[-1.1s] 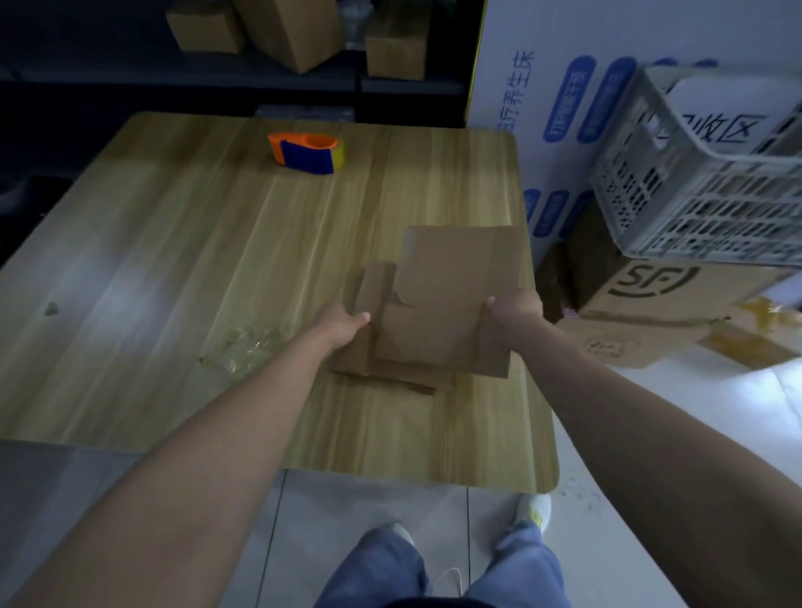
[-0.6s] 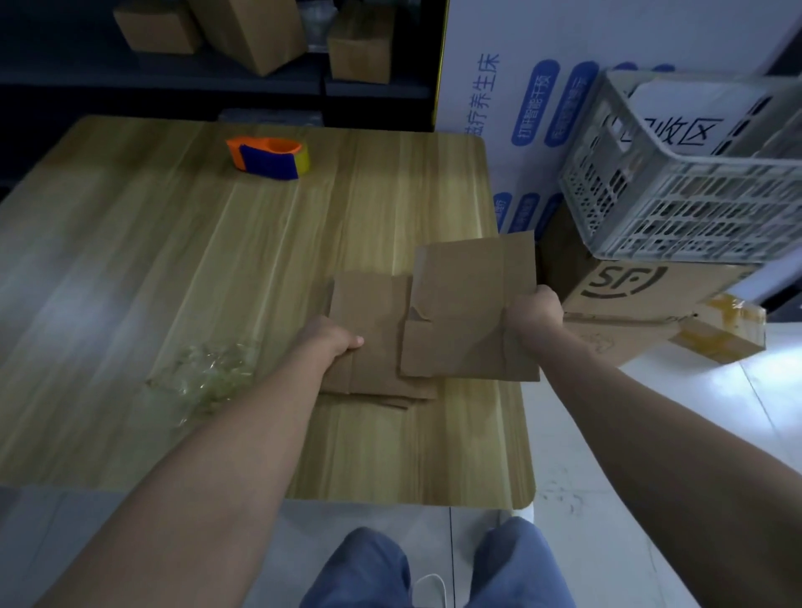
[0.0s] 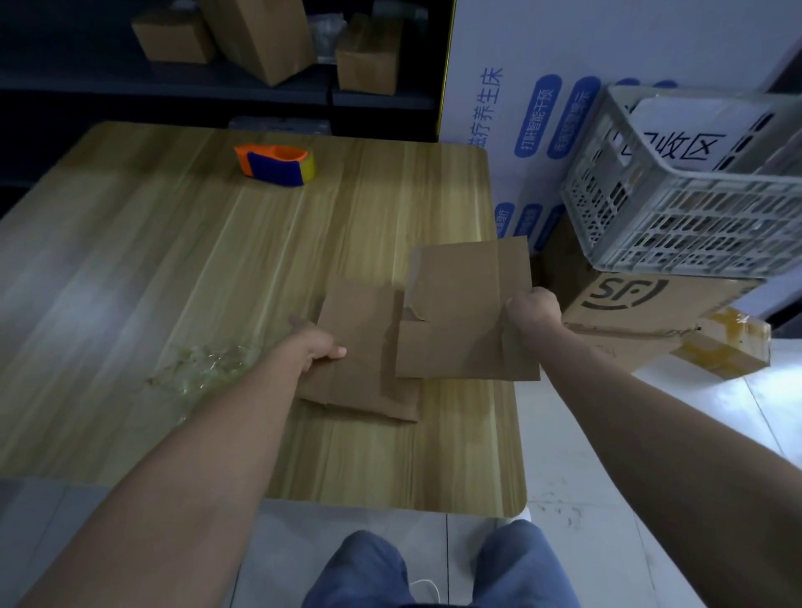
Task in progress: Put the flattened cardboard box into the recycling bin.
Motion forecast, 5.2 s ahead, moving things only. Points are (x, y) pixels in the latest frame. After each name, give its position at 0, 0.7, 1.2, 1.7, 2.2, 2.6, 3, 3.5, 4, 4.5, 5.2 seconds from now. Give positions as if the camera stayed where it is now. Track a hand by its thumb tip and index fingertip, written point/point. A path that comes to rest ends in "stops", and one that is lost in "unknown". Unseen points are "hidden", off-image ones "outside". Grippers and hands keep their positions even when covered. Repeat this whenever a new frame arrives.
flattened brown cardboard box with torn edge: (466, 311) (626, 213) outside outside outside (796, 99) (759, 120) (768, 111) (754, 131) (758, 158) hidden
flattened plain brown cardboard box: (366, 349) (491, 206) (778, 108) (780, 63) (767, 70) (755, 109) (732, 126) (718, 124) (723, 125) (716, 150) (662, 197)
left hand: (345, 350)/(301, 326) (472, 212)/(444, 204) (744, 110)/(709, 110) (748, 68)/(724, 73) (752, 76)/(718, 85) (747, 120)/(722, 126) (727, 138)/(700, 149) (723, 139)/(692, 155) (725, 148)/(699, 159) (693, 145)/(658, 159) (642, 189)/(608, 187)
right hand: (519, 301)/(518, 296) (708, 185)/(698, 179) outside outside outside outside (774, 83)/(753, 89) (761, 60)/(729, 76) (758, 102)/(736, 110) (747, 121)/(730, 127) (684, 183)/(691, 180)

